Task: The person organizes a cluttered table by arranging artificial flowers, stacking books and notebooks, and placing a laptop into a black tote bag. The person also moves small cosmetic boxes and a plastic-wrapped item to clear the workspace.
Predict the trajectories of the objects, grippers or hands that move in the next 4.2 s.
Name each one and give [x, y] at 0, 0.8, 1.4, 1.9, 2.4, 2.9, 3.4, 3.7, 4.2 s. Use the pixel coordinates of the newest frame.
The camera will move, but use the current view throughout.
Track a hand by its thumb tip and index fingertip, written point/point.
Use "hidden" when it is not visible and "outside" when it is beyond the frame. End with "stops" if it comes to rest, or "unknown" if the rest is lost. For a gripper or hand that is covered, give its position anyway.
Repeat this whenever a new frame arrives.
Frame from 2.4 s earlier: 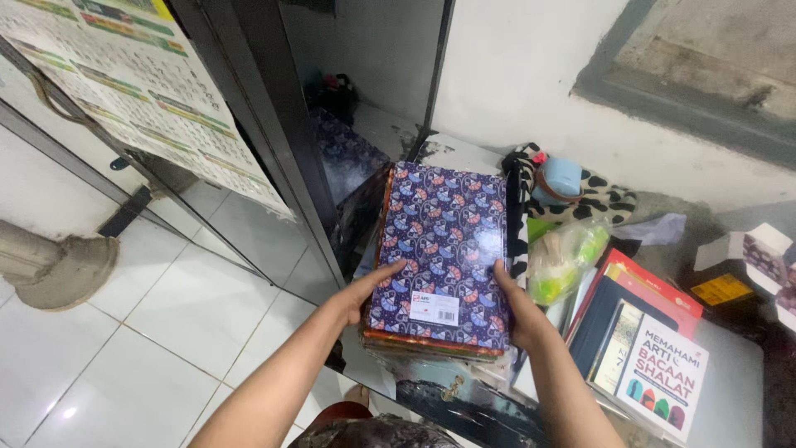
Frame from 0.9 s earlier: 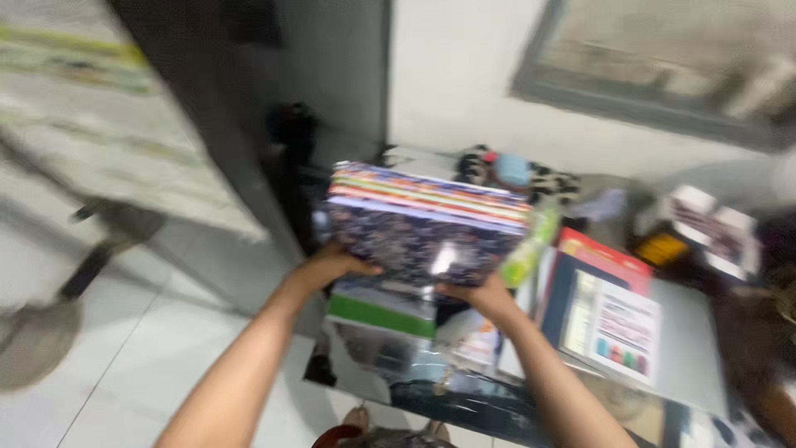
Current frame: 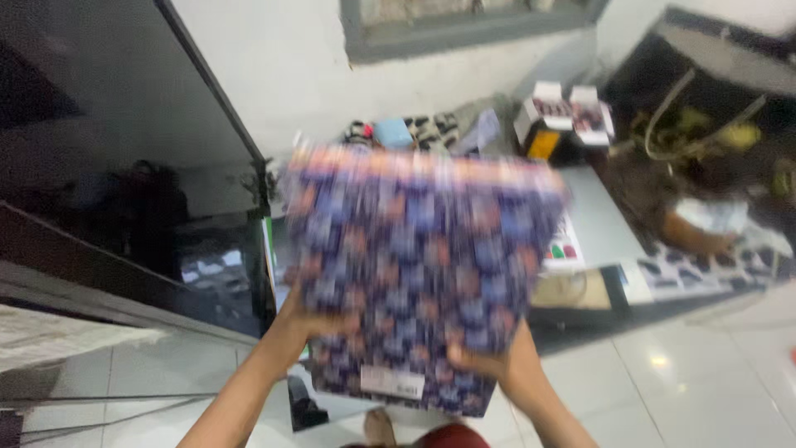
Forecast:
stack of purple patterned notebooks: [417, 280] [449, 276] [450, 232] [340, 274] [438, 231] [580, 347] [692, 169] [671, 172] [698, 167]
yellow and blue Belajar di Era Digital book: hidden [556, 298] [531, 240] [433, 297] [433, 336] [651, 272] [724, 246] [709, 240] [728, 235]
left hand: [349, 314]/[360, 292] [384, 249]/[418, 251] [393, 255]/[415, 256] [384, 275]/[417, 277] [372, 308]/[383, 287] [616, 203]/[598, 213] [677, 234]/[650, 241] [667, 232]/[651, 236] [712, 228]/[688, 195]
right hand: [455, 355]/[466, 312] [547, 226]/[487, 231] [467, 229]/[430, 226] [462, 220]/[434, 214] [502, 286]/[483, 282] [764, 230]/[720, 222] [768, 187]/[744, 187] [748, 184]/[727, 177] [738, 191]/[756, 168]

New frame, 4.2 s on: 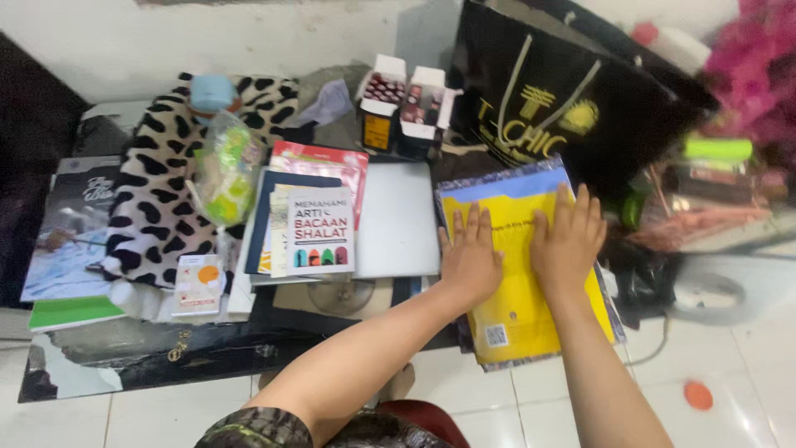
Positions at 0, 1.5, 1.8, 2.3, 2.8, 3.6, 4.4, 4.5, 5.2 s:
stack of purple patterned notebooks: [500, 175] hidden [461, 249] stops
yellow and blue Belajar di Era Digital book: [525, 264] hidden [476, 269] [476, 269] [476, 269] [476, 269] hidden hidden [161, 250]
grey Pengantar Bisnis book: [72, 230] [93, 217] [93, 225] outside [385, 188] [544, 261] [554, 252] [549, 260] [169, 111]
left hand: [498, 254]/[483, 208] [66, 253]/[26, 257] [77, 257]/[61, 258] outside [320, 244]/[322, 226] [501, 265]/[494, 271] [536, 269]/[503, 265] [534, 273]/[499, 261] [72, 98]/[112, 101]
right hand: [536, 213]/[560, 186] [107, 233]/[149, 237] [82, 244]/[116, 250] outside/[40, 224] [426, 238]/[453, 227] [600, 273]/[622, 267] [589, 269]/[597, 272] [589, 269]/[595, 274] [239, 105]/[267, 97]

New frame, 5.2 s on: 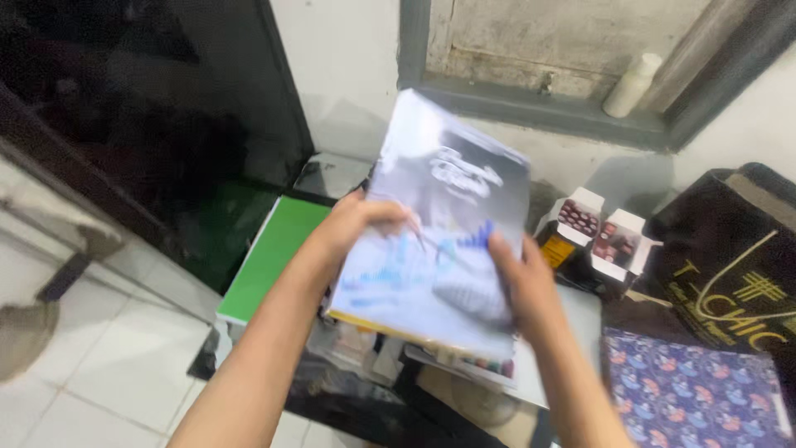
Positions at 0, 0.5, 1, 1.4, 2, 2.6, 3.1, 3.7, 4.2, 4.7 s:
stack of purple patterned notebooks: [690, 396] [690, 396] [690, 396] [690, 396] outside outside outside outside outside [488, 403]
yellow and blue Belajar di Era Digital book: [379, 329] [502, 180] [514, 198] [502, 176] [515, 169] stops
grey Pengantar Bisnis book: [435, 224] [514, 158] [544, 147] [530, 114] [544, 92] stops
left hand: [408, 216]/[416, 216] [446, 117]/[463, 143] [469, 119]/[489, 131] [492, 120]/[496, 134] outside/[642, 429] outside/[634, 445] outside outside/[775, 385] outside [448, 411]/[431, 373]
right hand: [502, 241]/[506, 230] [549, 159]/[538, 173] [586, 162]/[563, 172] [642, 188]/[617, 189] outside outside outside outside outside [552, 389]/[544, 382]

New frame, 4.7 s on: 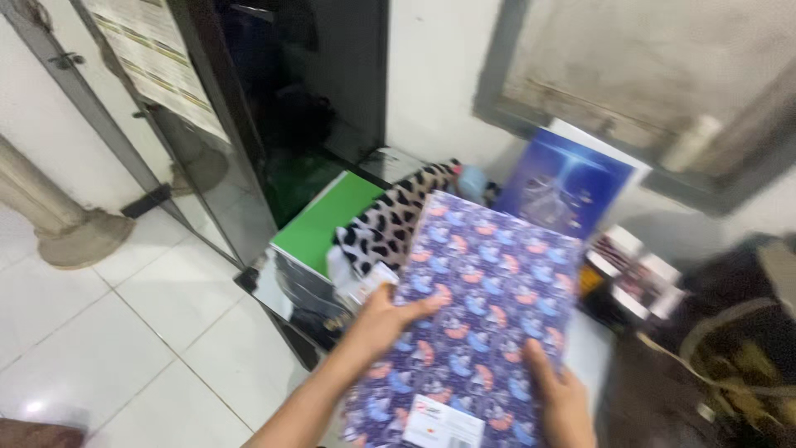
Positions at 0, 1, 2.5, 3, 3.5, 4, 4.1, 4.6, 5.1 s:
stack of purple patterned notebooks: [473, 326] [343, 214] [348, 198] [365, 182] [377, 173] [374, 168] [381, 169] [385, 171] [375, 169]
green-covered book: [323, 221] [323, 221] hidden hidden hidden hidden [351, 217] [346, 213] [336, 204]
left hand: [439, 301]/[432, 286] [322, 192]/[319, 192] [304, 217]/[312, 225] [324, 199]/[330, 206] [338, 195]/[342, 204] [328, 186]/[331, 195] [330, 185]/[331, 192] [333, 214]/[339, 219] [360, 176]/[371, 185]
right hand: [533, 347]/[529, 354] [368, 216]/[374, 235] [352, 232]/[357, 241] [372, 209]/[374, 213] [377, 194]/[385, 196] [366, 208]/[372, 173] [368, 212]/[375, 177] [366, 210]/[375, 180] [368, 176]/[385, 153]

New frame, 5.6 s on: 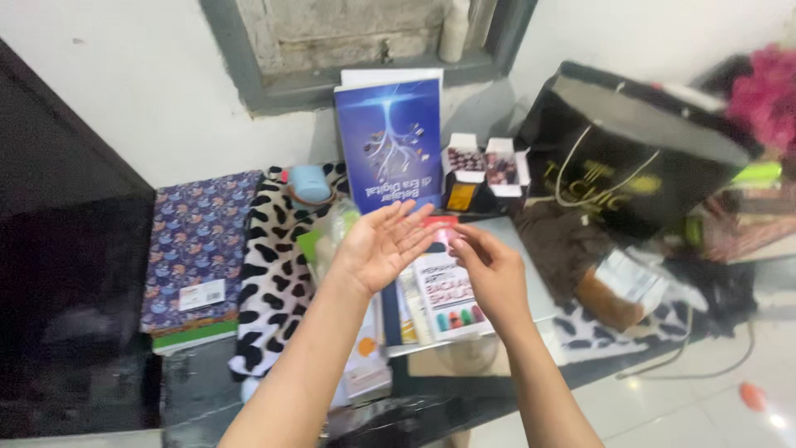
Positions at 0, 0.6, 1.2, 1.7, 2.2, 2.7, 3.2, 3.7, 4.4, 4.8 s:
yellow and blue Belajar di Era Digital book: [391, 146] [391, 146] [406, 144] [430, 169] [370, 215] [181, 222] [200, 227] [194, 218] [203, 222] [203, 222]
grey Pengantar Bisnis book: [391, 76] [391, 76] [391, 76] [391, 76] [391, 76] [391, 76] [391, 76] [391, 76] [401, 136] [406, 135]
left hand: [393, 202]/[413, 199] [385, 160]/[381, 164] [338, 106]/[349, 133] [369, 170]/[376, 167] [301, 245]/[239, 225] [141, 262]/[129, 226] [216, 283]/[213, 240] [206, 276]/[208, 234] [345, 134]/[331, 120] [330, 103]/[342, 117]
right hand: [458, 244]/[455, 228] [492, 163]/[484, 156] [450, 91]/[440, 102] [480, 124]/[463, 142] [427, 211]/[409, 215] [206, 243]/[220, 228] [240, 244]/[258, 215] [235, 240]/[248, 208] [407, 124]/[421, 108] [449, 97]/[434, 114]

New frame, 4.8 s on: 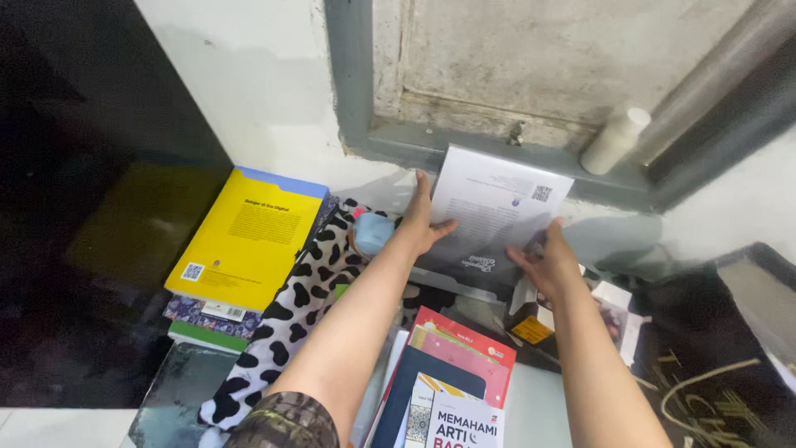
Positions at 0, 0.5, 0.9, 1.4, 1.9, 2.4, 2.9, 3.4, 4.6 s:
grey Pengantar Bisnis book: [495, 221] [449, 295] [282, 232] [249, 236] [248, 235] [251, 227] stops
small book bundle with white Memahami Shalat cover: [450, 419] [450, 419] [450, 419] [450, 419] [450, 419] [450, 419] [450, 419] outside outside
left hand: [418, 173]/[429, 186] [344, 285]/[351, 253] [184, 231]/[171, 185] [177, 307]/[197, 259] [185, 296]/[201, 257] [180, 296]/[205, 250] [270, 335]/[279, 306] [412, 441]/[399, 408] [418, 344]/[408, 329]
right hand: [563, 218]/[536, 223] [510, 317]/[514, 292] [288, 257]/[294, 237] [217, 296]/[250, 254] [208, 310]/[221, 270] [221, 298]/[227, 262] [352, 359]/[368, 334] outside [483, 434]/[489, 402]

